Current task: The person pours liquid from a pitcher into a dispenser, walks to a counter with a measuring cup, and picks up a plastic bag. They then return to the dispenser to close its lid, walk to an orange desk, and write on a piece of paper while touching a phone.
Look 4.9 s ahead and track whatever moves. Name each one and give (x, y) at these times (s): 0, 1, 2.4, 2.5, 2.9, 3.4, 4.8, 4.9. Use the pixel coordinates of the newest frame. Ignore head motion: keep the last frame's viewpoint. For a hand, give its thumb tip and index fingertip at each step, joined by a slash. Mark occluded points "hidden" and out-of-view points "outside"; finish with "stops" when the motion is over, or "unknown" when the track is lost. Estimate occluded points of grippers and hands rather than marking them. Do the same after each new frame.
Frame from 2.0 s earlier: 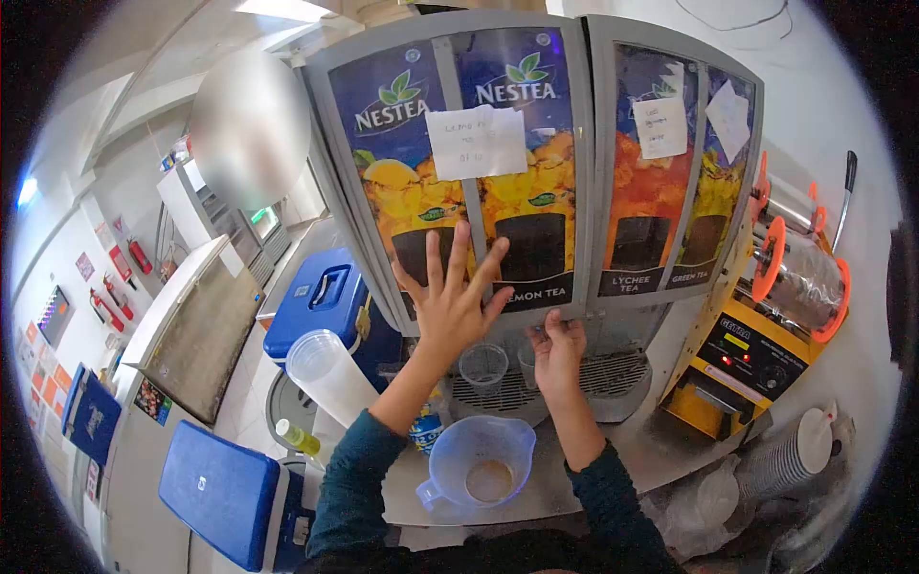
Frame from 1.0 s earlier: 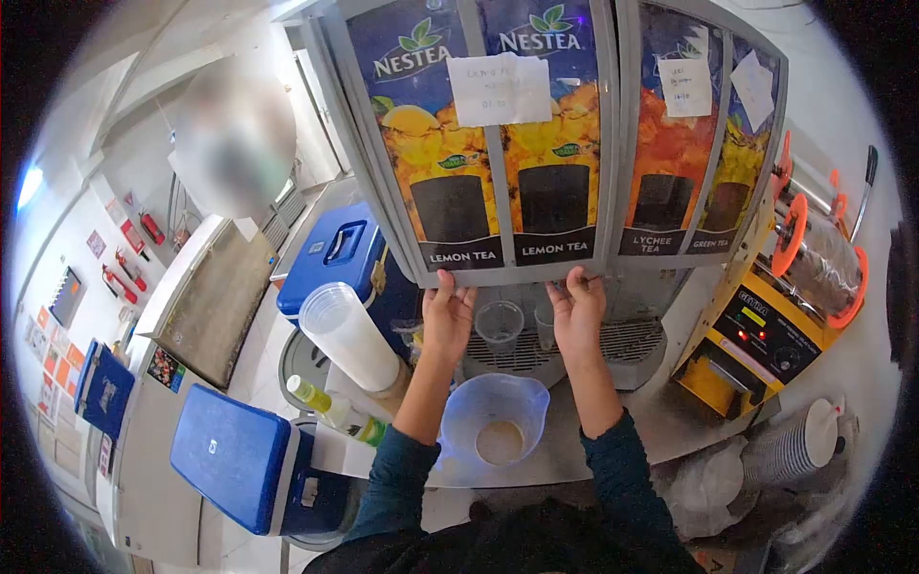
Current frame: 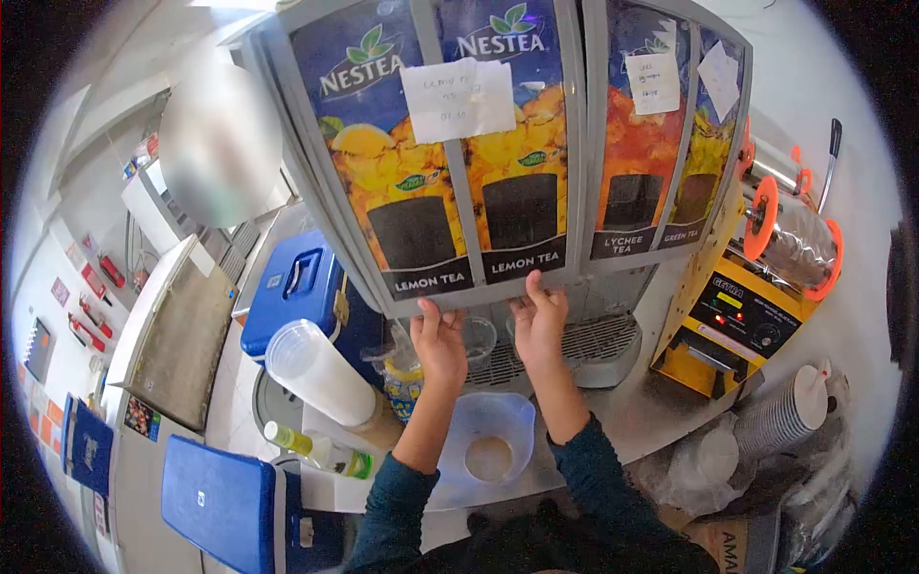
Nestea lemon tea dispenser front panel: (451, 161) (434, 156) (467, 157) (474, 156) (484, 181) (492, 175) (479, 166) (458, 175)
left hand: (420, 301)/(430, 286) (413, 313)/(417, 295) (418, 302)/(427, 289) (417, 300)/(428, 288) (424, 301)/(425, 290) (414, 314)/(413, 299) (429, 302)/(427, 288) (414, 307)/(413, 298)
right hand: (534, 275)/(537, 269) (527, 288)/(530, 282) (526, 282)/(535, 266) (524, 281)/(530, 267) (528, 276)/(522, 269) (532, 285)/(525, 278) (511, 280)/(512, 269) (507, 279)/(507, 269)

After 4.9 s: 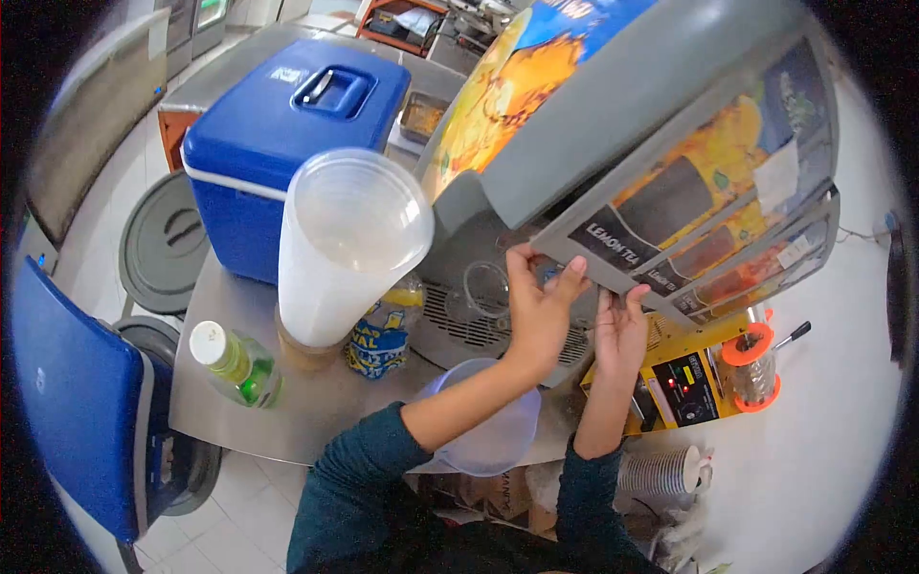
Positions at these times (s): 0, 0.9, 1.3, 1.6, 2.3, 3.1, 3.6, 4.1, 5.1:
Nestea lemon tea dispenser front panel: (718, 201) (798, 233) (762, 226) (766, 234) (731, 203) (665, 148) (739, 185) (745, 186) (733, 200)
left hand: (580, 260)/(555, 240) (628, 371)/(612, 357) (592, 329)/(587, 302) (592, 325)/(582, 311) (576, 272)/(570, 255) (633, 326)/(614, 300) (835, 207)/(823, 167) (839, 193)/(821, 152) (807, 226)/(835, 216)
right hand: (647, 287)/(630, 270) (666, 349)/(652, 320) (654, 342)/(650, 318) (653, 350)/(653, 324) (638, 304)/(632, 295) (631, 273)/(618, 266) (625, 273)/(621, 268) (638, 285)/(629, 272) (681, 346)/(692, 326)

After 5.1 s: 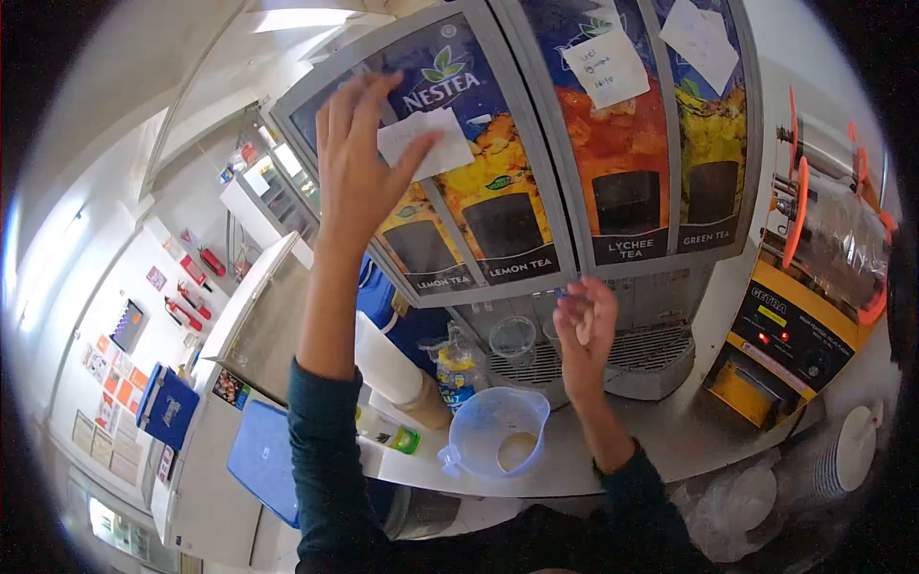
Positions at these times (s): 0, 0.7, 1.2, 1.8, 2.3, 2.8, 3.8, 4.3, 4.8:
white handwritten lemon tea note: (428, 143) (417, 157) (461, 159) (369, 484) (306, 513) (274, 526) outside outside outside
blue and yellow printed plastic bag: (457, 370) (457, 370) (457, 370) (457, 370) (457, 370) (457, 370) (351, 442) outside outside
metal spoon: hidden hidden hidden (505, 387) (466, 425) (436, 453) (377, 466) hidden hidden
left hand: (428, 125)/(398, 87) (378, 172)/(367, 159) (401, 154)/(403, 167) (389, 485)/(395, 467) (275, 545)/(293, 551) (260, 523)/(278, 523) (365, 470)/(358, 458) outside outside
right hand: (555, 315)/(581, 282) (455, 141)/(441, 129) (475, 143)/(489, 140) (420, 522)/(401, 475) (613, 386)/(604, 375) (445, 460)/(452, 459) (374, 513)/(357, 507) outside/(248, 568) outside

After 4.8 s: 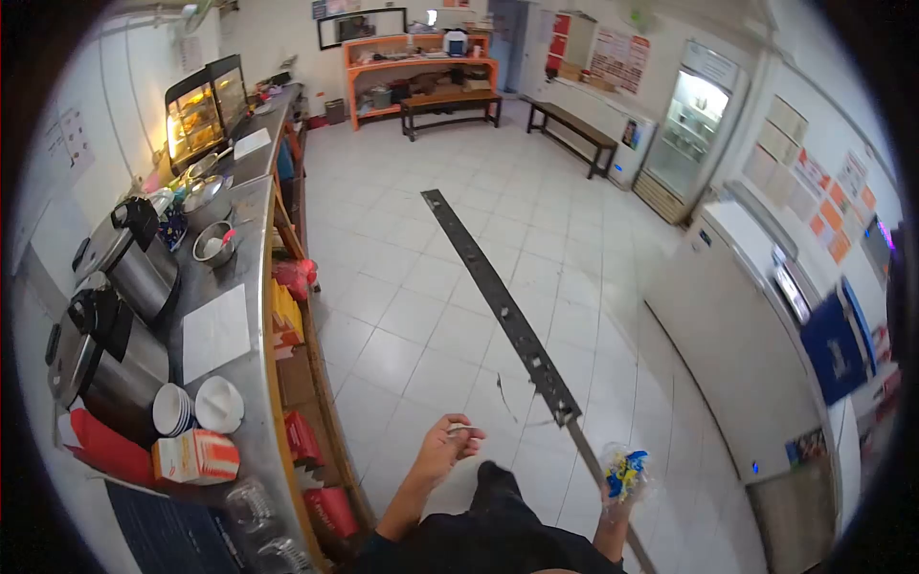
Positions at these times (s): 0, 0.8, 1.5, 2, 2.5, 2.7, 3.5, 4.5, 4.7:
white handwritten lemon tea note: (457, 432) (369, 151) hidden hidden hidden hidden hidden hidden hidden
blue and yellow printed plastic bag: (623, 474) (465, 174) (376, 102) (390, 91) (332, 73) (331, 71) (328, 71) (338, 77) (336, 88)
red box in a clear plastic bag: hidden (364, 60) (364, 60) (364, 60) (364, 60) (364, 60) (362, 60) (361, 33) (362, 34)
left hand: (461, 428)/(464, 422) (368, 150)/(365, 150) (329, 109)/(331, 111) (351, 83)/(350, 85) (332, 75)/(333, 78) (332, 73)/(332, 74) (327, 71)/(328, 73) (336, 76)/(339, 78) (334, 87)/(333, 91)
right hand: (640, 469)/(627, 464) (471, 168)/(472, 167) (379, 100)/(380, 99) (391, 90)/(393, 88) (332, 76)/(331, 75) (332, 72)/(331, 73) (360, 61)/(360, 56) (357, 37)/(359, 32) (358, 39)/(359, 35)

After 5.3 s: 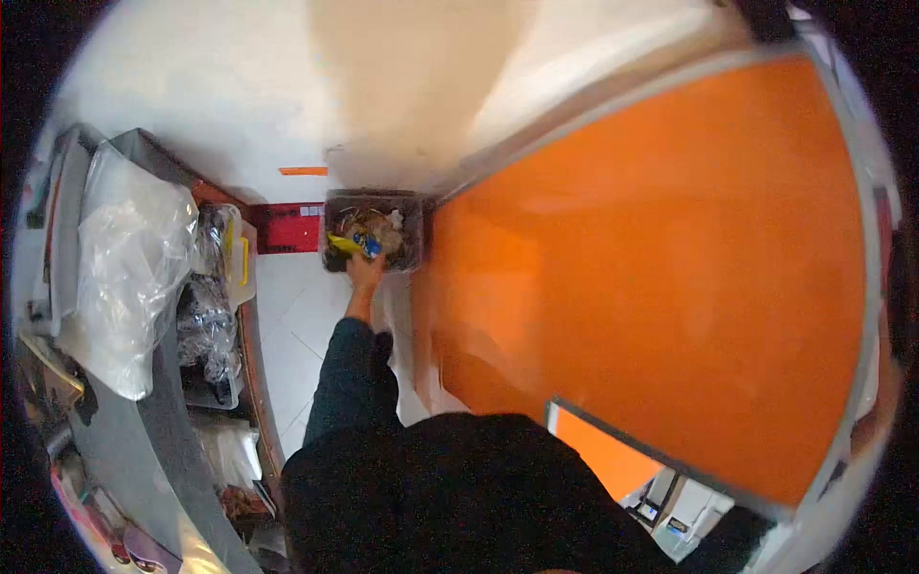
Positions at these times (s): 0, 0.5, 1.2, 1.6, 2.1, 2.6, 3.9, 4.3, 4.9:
blue and yellow printed plastic bag: (373, 241) (454, 338) hidden hidden hidden hidden hidden hidden hidden
red box in a clear plastic bag: (795, 543) outside (853, 170) (853, 170) hidden hidden hidden hidden hidden
small white slip of receipt paper: hidden hidden hidden hidden hidden hidden (725, 323) (678, 419) (682, 369)
white marker with black cap: (627, 343) (627, 343) (627, 343) (627, 343) (627, 343) (627, 343) (627, 343) (613, 339) (601, 334)
left hand: (382, 258)/(355, 253) (410, 416)/(401, 403) (627, 445)/(632, 432) (714, 337)/(711, 322) (711, 331)/(698, 327) (709, 332)/(702, 326) (724, 314)/(726, 311) (641, 345)/(651, 327) (641, 360)/(653, 346)
right hand: (842, 368)/(872, 351) outside outside (733, 520)/(731, 516) (767, 382)/(763, 376) (726, 307)/(738, 293) (742, 334)/(742, 334) (689, 417)/(688, 414) (686, 395)/(698, 376)

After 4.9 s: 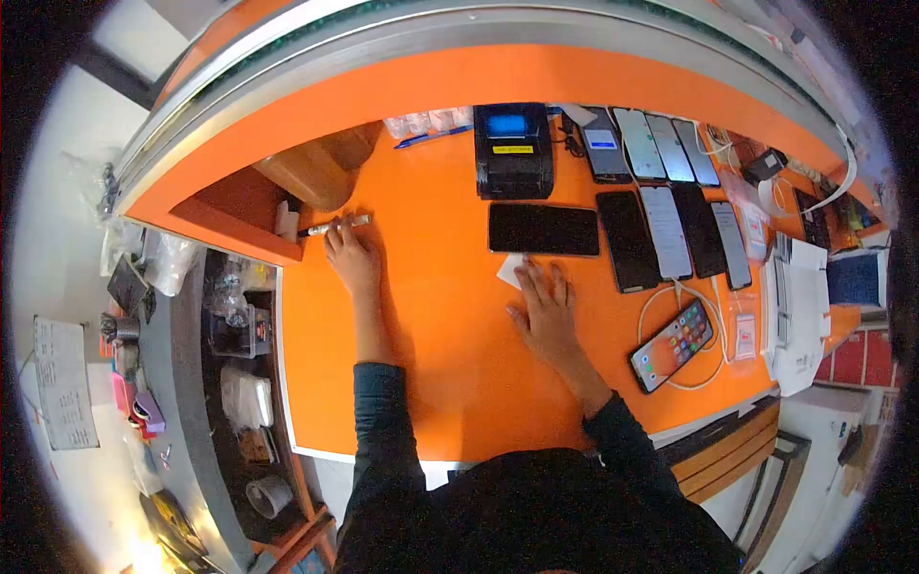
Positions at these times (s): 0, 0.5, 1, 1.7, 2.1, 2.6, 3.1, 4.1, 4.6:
slim blue ballpoint pen: (432, 136) (432, 136) (432, 136) (407, 199) (441, 196) hidden hidden (469, 179) (469, 179)
blue pen with bright blue cap: hidden hidden hidden hidden hidden hidden (565, 99) (645, 272) (640, 301)
left hand: (359, 237)/(346, 215) (358, 236)/(352, 213) (380, 211)/(377, 185) (364, 188)/(368, 179) (458, 185)/(458, 175) (550, 112)/(542, 106) (557, 100)/(567, 89) (650, 281)/(640, 275) (646, 306)/(631, 309)
right hand: (516, 306)/(526, 270) (515, 304)/(525, 269) (513, 308)/(528, 268) (523, 305)/(533, 273) (524, 304)/(533, 274) (527, 298)/(537, 271) (530, 296)/(536, 275) (533, 286)/(540, 267) (520, 285)/(528, 269)

